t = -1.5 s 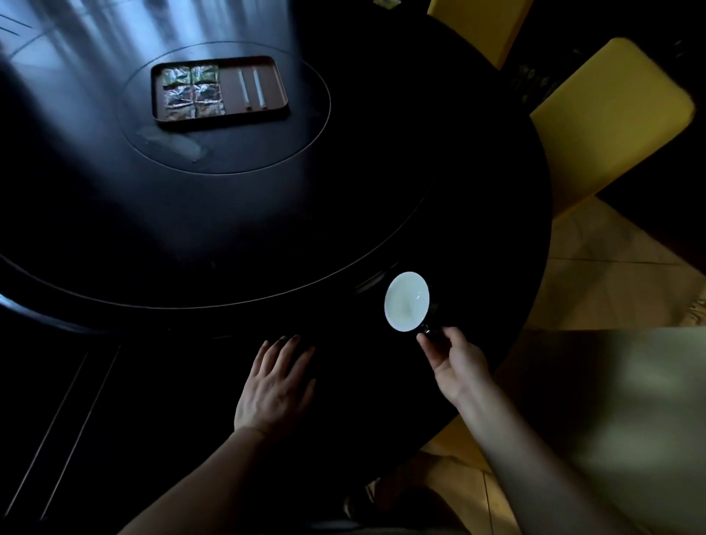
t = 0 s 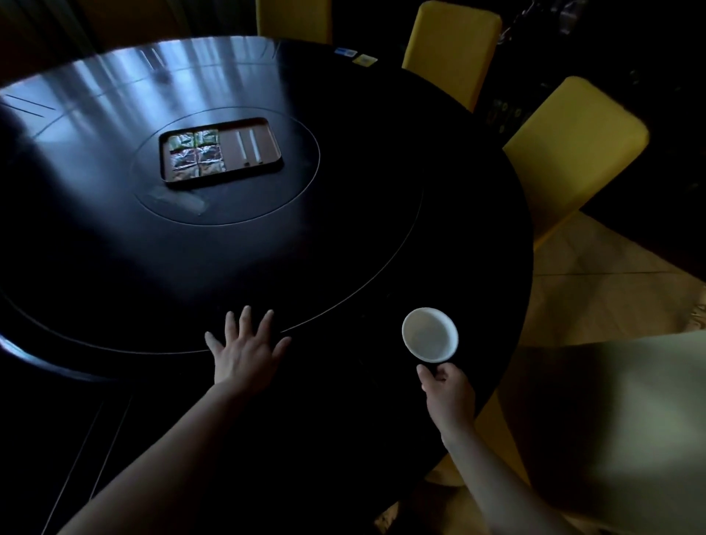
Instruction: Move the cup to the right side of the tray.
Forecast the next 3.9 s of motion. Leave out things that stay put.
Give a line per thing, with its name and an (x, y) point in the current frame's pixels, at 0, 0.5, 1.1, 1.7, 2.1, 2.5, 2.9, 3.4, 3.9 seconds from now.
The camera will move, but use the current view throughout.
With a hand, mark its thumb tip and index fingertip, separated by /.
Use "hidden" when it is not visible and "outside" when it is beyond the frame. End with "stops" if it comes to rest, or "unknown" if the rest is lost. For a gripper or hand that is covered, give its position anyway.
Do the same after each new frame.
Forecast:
dark cup with white interior: (430, 336) (410, 299) (347, 209) (311, 154) (293, 131) (290, 127) (289, 125) stops
left hand: (286, 338)/(268, 309) (286, 341)/(268, 311) (271, 260)/(258, 244) (262, 206)/(248, 191) stops
right hand: (420, 365)/(427, 382) (405, 331)/(405, 341) (353, 234)/(357, 236) (321, 172)/(324, 178) (302, 144)/(309, 156) (294, 139)/(303, 152) (296, 140)/(302, 146) (293, 137)/(299, 144) (291, 134)/(298, 142)

